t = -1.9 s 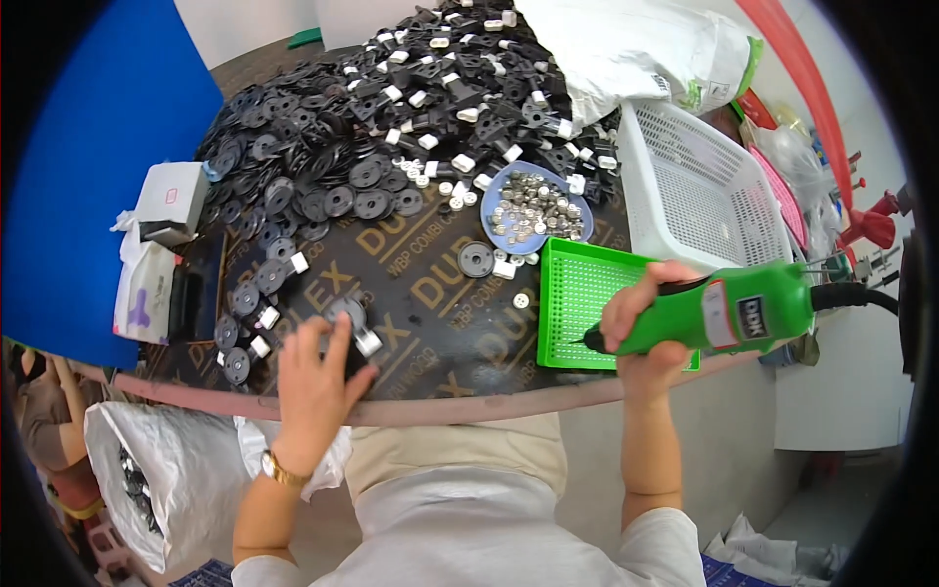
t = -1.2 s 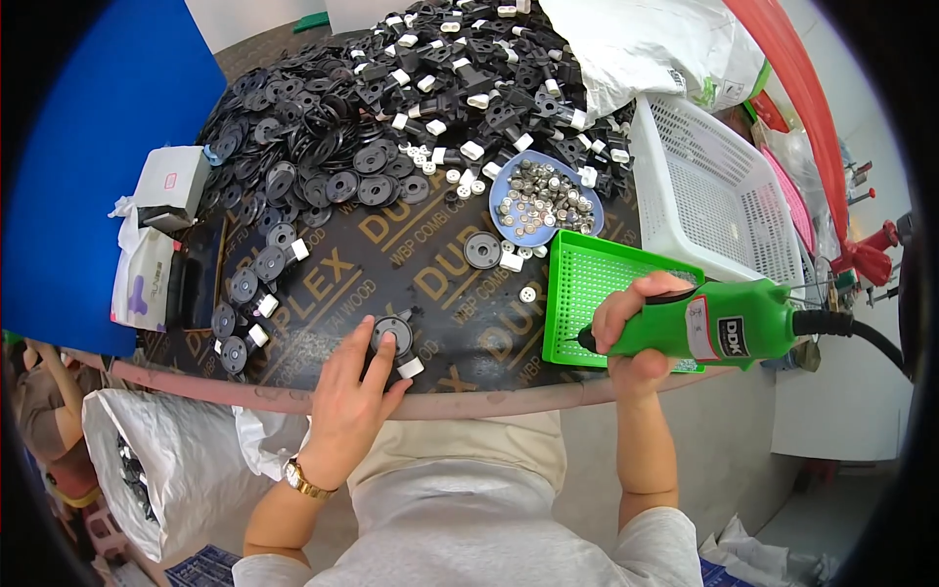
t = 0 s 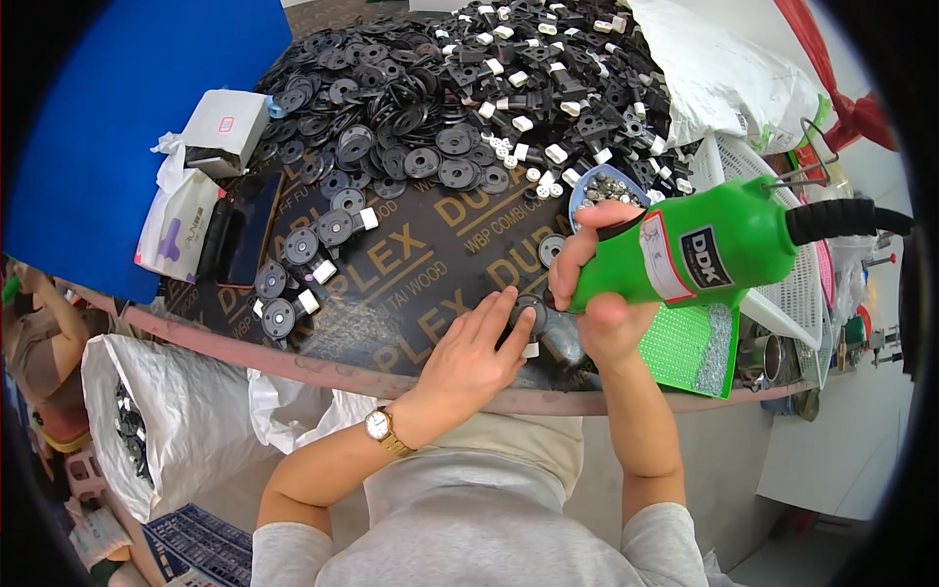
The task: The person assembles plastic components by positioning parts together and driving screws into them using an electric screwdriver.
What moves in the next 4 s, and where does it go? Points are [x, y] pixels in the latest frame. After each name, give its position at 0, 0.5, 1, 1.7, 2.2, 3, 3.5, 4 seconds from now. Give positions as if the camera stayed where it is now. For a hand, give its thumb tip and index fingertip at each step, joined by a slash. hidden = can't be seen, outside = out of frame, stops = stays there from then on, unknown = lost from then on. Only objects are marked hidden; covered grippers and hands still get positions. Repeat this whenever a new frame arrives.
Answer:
green electric screwdriver: [678, 252] [670, 221] [780, 322] [746, 341] [738, 303] [660, 230] [696, 241] [761, 357]
right hand: [600, 320]/[586, 209] [554, 253]/[588, 213] [769, 369]/[735, 265] [716, 382]/[700, 296] [711, 378]/[671, 219] [561, 291]/[571, 213] [594, 277]/[617, 198] [728, 396]/[717, 307]

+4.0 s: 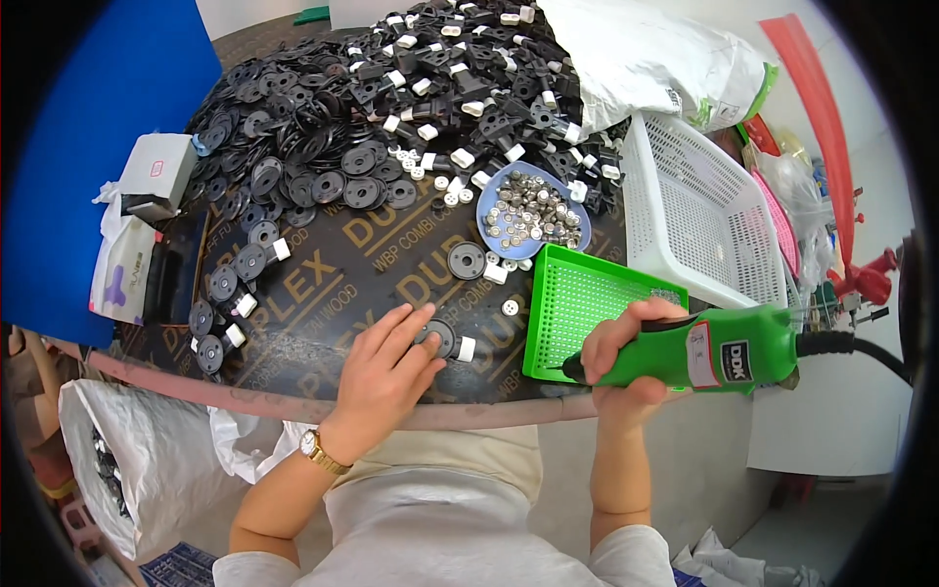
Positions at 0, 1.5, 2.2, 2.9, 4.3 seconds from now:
green electric screwdriver: [697, 352] [581, 328] [547, 279] [704, 359] [700, 371]
black disc assembly with white clip: [437, 339] [442, 345] [444, 345] [262, 454] hidden
black disc assembly with white clip: [252, 261] [252, 261] [252, 261] [252, 261] [382, 351]
left hand: [436, 364]/[436, 340] [449, 372]/[439, 323] [458, 369]/[440, 329] [284, 459]/[268, 447] [383, 382]/[384, 354]
right hand: [654, 402]/[642, 300] [522, 417]/[493, 249] [416, 325]/[466, 261] [700, 406]/[674, 284] [670, 425]/[663, 315]

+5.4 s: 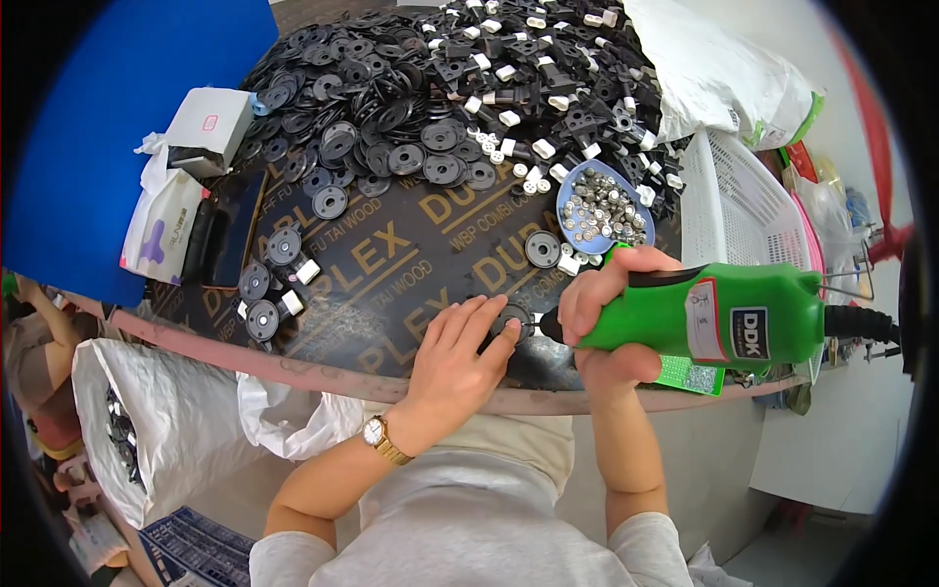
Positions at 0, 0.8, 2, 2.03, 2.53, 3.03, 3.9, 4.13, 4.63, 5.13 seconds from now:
green electric screwdriver: [697, 314] [681, 283] [756, 357] [764, 362] [673, 304] [641, 261] [744, 342] [742, 339] [750, 374] [650, 321]
left hand: [501, 354]/[516, 327] [513, 358]/[515, 335] [507, 358]/[510, 307] [508, 358]/[508, 301] [516, 360]/[503, 280] [514, 361]/[503, 285] [511, 359]/[498, 311] stops
right hand: [653, 395]/[625, 239] [616, 337]/[623, 229] [730, 400]/[726, 294] [741, 406]/[735, 292] [624, 405]/[583, 234] [496, 309]/[551, 239] [710, 380]/[704, 289] [704, 380]/[698, 290] [713, 456]/[699, 276] [544, 416]/[550, 278]

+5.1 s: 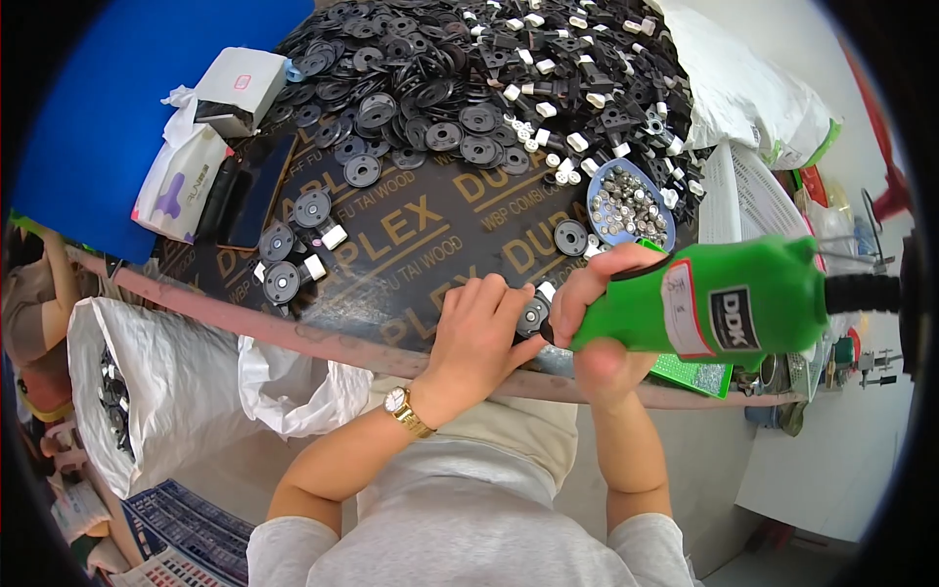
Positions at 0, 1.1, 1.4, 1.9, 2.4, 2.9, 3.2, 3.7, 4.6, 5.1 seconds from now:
green electric screwdriver: [695, 301] [785, 360] [787, 381] [772, 359] [768, 349] [785, 345] [754, 303] [708, 239] [772, 326] [764, 329]
black disc assembly with white clip: [531, 314] [289, 398] hidden hidden hidden hidden hidden hidden hidden hidden
black disc assembly with white clip: [283, 282] [283, 282] [283, 282] [386, 320] [442, 322] [535, 306] [547, 300] stops
left hand: [530, 344]/[531, 293] [297, 414]/[282, 392] [289, 332]/[274, 287] [374, 349]/[378, 319] [428, 353]/[438, 324] [515, 346]/[539, 308] [530, 338]/[548, 303] [530, 341]/[548, 304] [525, 333]/[545, 309] [523, 336]/[547, 309]
right hand: [598, 385]/[599, 256] [790, 387]/[781, 298] [771, 403]/[780, 315] [749, 394]/[749, 296] [735, 386]/[736, 294] [761, 382]/[754, 279] [724, 362]/[692, 221] [605, 273]/[627, 213] [750, 338]/[745, 281] [732, 344]/[734, 284]

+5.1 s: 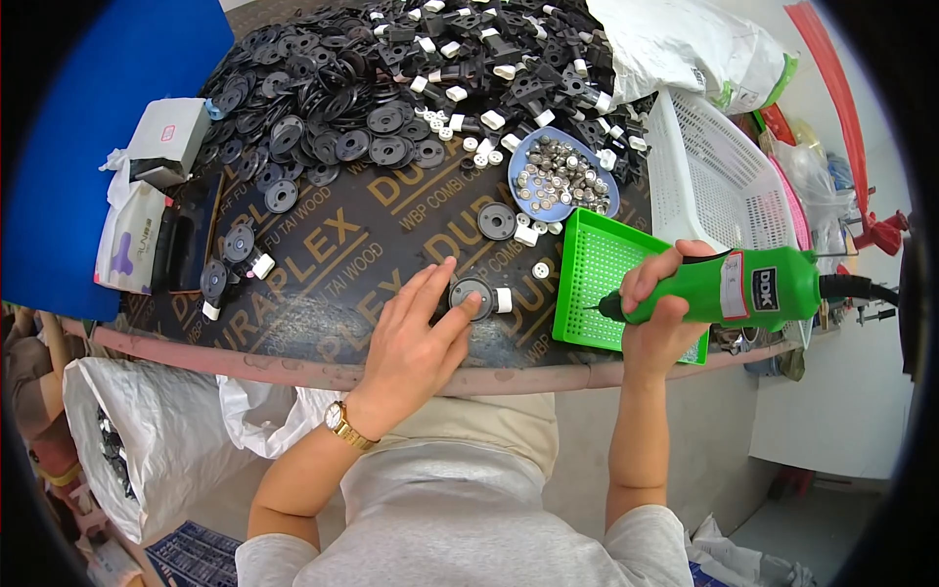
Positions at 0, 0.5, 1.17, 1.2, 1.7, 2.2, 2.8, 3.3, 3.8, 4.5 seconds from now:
green electric screwdriver: [722, 286] [738, 273] [597, 182] [597, 180] [739, 245] [719, 268] [716, 269] [714, 268] [680, 246] [640, 196]
black disc assembly with white clip: [472, 298] [488, 302] [494, 302] [493, 302] [481, 303] [482, 298] [473, 297] [476, 301] [495, 301] [510, 304]
left hand: [460, 331]/[476, 300] [457, 331]/[485, 299] [466, 339]/[489, 301] [467, 339]/[488, 301] [492, 334]/[482, 303] [485, 326]/[488, 298] [465, 349]/[481, 302] [441, 342]/[482, 304] [452, 344]/[495, 306] [478, 349]/[507, 312]
right hand: [679, 311]/[680, 239] [705, 303]/[675, 191] [445, 239]/[490, 181] [448, 232]/[493, 179] [657, 253]/[656, 174] [647, 268]/[671, 223] [652, 278]/[668, 225] [638, 269]/[666, 227] [570, 290]/[592, 180] [511, 224]/[549, 185]

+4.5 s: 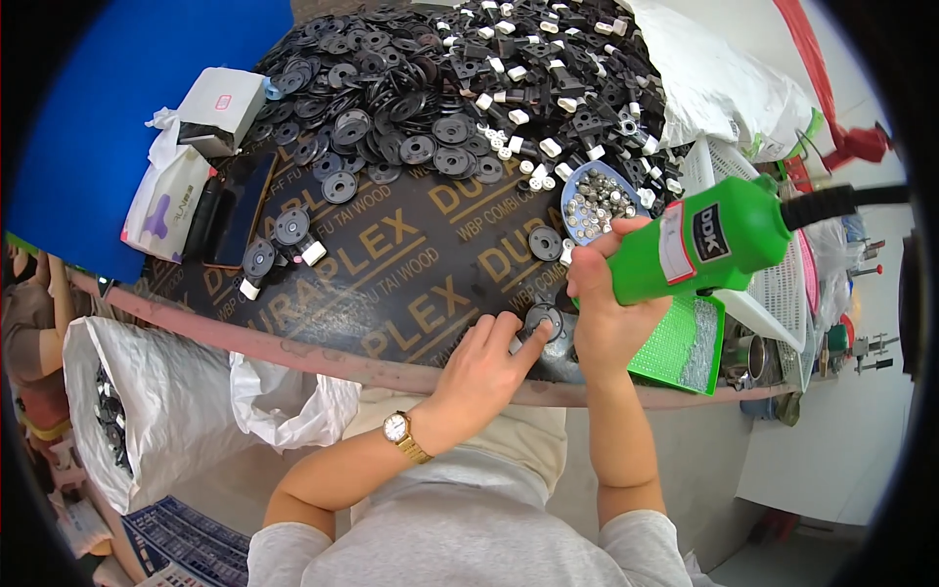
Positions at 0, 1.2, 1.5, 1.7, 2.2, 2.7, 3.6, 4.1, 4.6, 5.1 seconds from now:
green electric screwdriver: [687, 241] [740, 301] [735, 292] [744, 313] [778, 348] [729, 311] [684, 270] [751, 318] [741, 298] [738, 298]
black disc assembly with white clip: [258, 260] [258, 260] [258, 260] [258, 260] [299, 294] [536, 334] [547, 338] [536, 311] stops
left hand: [514, 362]/[546, 329] [293, 398]/[293, 387] [243, 360]/[237, 358] [269, 332]/[244, 295] [297, 332]/[295, 299] [505, 365]/[531, 337] [517, 369]/[539, 335] [504, 356]/[534, 313] [520, 353]/[545, 312] [525, 356]/[543, 315]
right hand: [575, 251]/[612, 221] [693, 302]/[702, 256] [685, 295]/[697, 252] [713, 313]/[724, 261] [767, 366]/[765, 280] [687, 356]/[674, 231] [578, 290]/[624, 238] [716, 332]/[719, 263] [701, 313]/[702, 257] [691, 298]/[705, 260]

